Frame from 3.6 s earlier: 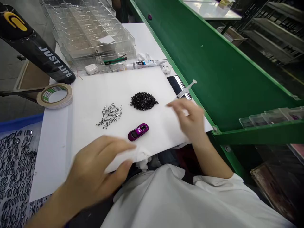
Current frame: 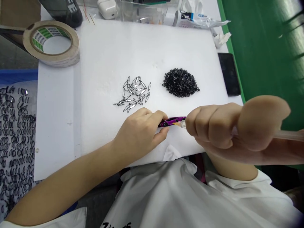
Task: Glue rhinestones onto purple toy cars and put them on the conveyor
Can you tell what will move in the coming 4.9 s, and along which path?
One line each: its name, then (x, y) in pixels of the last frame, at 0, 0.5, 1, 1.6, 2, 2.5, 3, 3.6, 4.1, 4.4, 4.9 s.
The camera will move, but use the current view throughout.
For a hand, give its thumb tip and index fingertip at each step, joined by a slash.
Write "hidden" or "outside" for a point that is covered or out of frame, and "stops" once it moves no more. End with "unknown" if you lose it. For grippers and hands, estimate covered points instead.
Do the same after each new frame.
purple toy car: (171, 122) (172, 122) (173, 128) (171, 129) (173, 128) (172, 123) (172, 122) (175, 120) (171, 122) (172, 122) (173, 130)
tiny black decorative piece: hidden hidden hidden hidden (185, 106) (181, 125) (174, 126) (169, 125) hidden hidden hidden
left hand: (165, 126)/(164, 121) (164, 126)/(164, 121) (163, 132)/(168, 126) (161, 134)/(170, 125) (163, 131)/(168, 124) (167, 128)/(166, 123) (166, 128)/(165, 123) (166, 127)/(164, 122) (165, 128)/(164, 122) (164, 130)/(165, 125) (161, 143)/(173, 128)

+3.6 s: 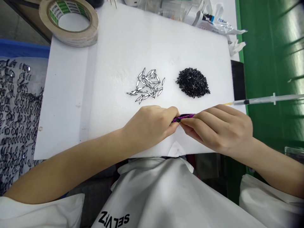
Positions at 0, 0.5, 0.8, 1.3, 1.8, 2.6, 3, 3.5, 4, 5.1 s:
purple toy car: (183, 118) (179, 119) (180, 119) (180, 126) (180, 125) (180, 125) (180, 125) (180, 125) (180, 125) (179, 122)
white wiping cloth: (177, 149) (177, 149) (177, 149) (177, 149) (177, 149) (171, 164) (175, 159) (173, 154) (170, 148) (170, 148)
slender black-edged clear piece: hidden hidden hidden hidden (161, 81) (178, 164) (180, 168) (183, 165) (225, 143) (193, 119)
left hand: (176, 122)/(174, 118) (175, 123)/(174, 117) (174, 124)/(176, 120) (170, 137)/(184, 123) (152, 163)/(150, 152) (181, 171)/(172, 166) (184, 172)/(176, 166) (177, 165)/(175, 163) (174, 154)/(172, 143) (188, 119)/(192, 121)
right hand: (186, 121)/(193, 128) (194, 119)/(193, 120) (200, 116)/(198, 112) (184, 87)/(174, 87) (166, 79)/(166, 81) (183, 162)/(179, 164) (183, 168)/(181, 167) (189, 164)/(187, 166) (232, 145)/(236, 151) (200, 119)/(197, 119)

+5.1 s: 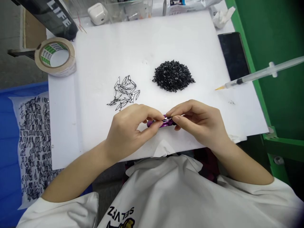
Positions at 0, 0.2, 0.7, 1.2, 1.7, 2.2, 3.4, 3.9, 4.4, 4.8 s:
left hand: (158, 121)/(162, 121) (156, 121)/(158, 124) (153, 123)/(156, 127) (155, 128)/(159, 121) (155, 130)/(158, 118) (152, 129)/(157, 118) unknown
right hand: (173, 117)/(171, 118) (173, 117)/(170, 115) (179, 114)/(172, 108) (180, 122)/(172, 120) (168, 130)/(161, 118) (168, 128)/(161, 117) unknown

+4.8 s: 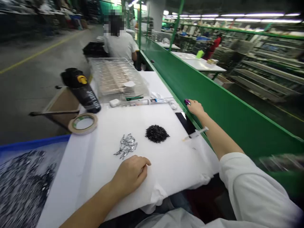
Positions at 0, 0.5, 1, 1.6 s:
purple toy car: (188, 102) (188, 117) (190, 150) (157, 170)
left hand: (145, 166)/(151, 166) (146, 170)/(150, 168) (143, 164)/(148, 159) (150, 177)/(155, 166)

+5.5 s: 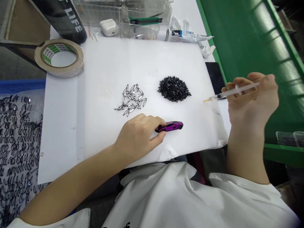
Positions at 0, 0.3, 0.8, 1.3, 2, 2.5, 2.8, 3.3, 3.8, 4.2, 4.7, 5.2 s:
purple toy car: (169, 127) (169, 129) (169, 128) (169, 128) (168, 126) (169, 126) (169, 126) (168, 126) (170, 133) stops
white wiping cloth: (168, 153) (168, 153) (168, 153) (168, 153) (168, 153) (168, 153) (168, 153) (168, 153) (168, 153) (168, 153) (162, 168) (173, 168)
tiny black decorative piece: hidden hidden (180, 101) (181, 109) (174, 128) (166, 130) (166, 130) hidden hidden hidden hidden hidden
slender black-edged clear piece: hidden hidden hidden hidden hidden hidden hidden hidden hidden (142, 102) (185, 187) (179, 172)
left hand: (161, 130)/(163, 127) (162, 134)/(164, 128) (161, 134)/(163, 127) (161, 133)/(164, 127) (162, 131)/(162, 126) (163, 131)/(161, 127) (163, 130)/(162, 126) (162, 131)/(161, 126) (161, 141)/(168, 129) (151, 173)/(151, 174) (156, 165)/(158, 174) (180, 176)/(176, 172)
right hand: (282, 75)/(256, 68) (195, 104)/(192, 103) (185, 100)/(183, 102) (185, 109)/(182, 109) (178, 124)/(179, 126) (169, 130)/(171, 131) (168, 131)/(169, 133) (171, 130)/(168, 129) (161, 104)/(155, 103) (145, 103)/(149, 100) (191, 181)/(192, 184) (183, 173)/(182, 175)

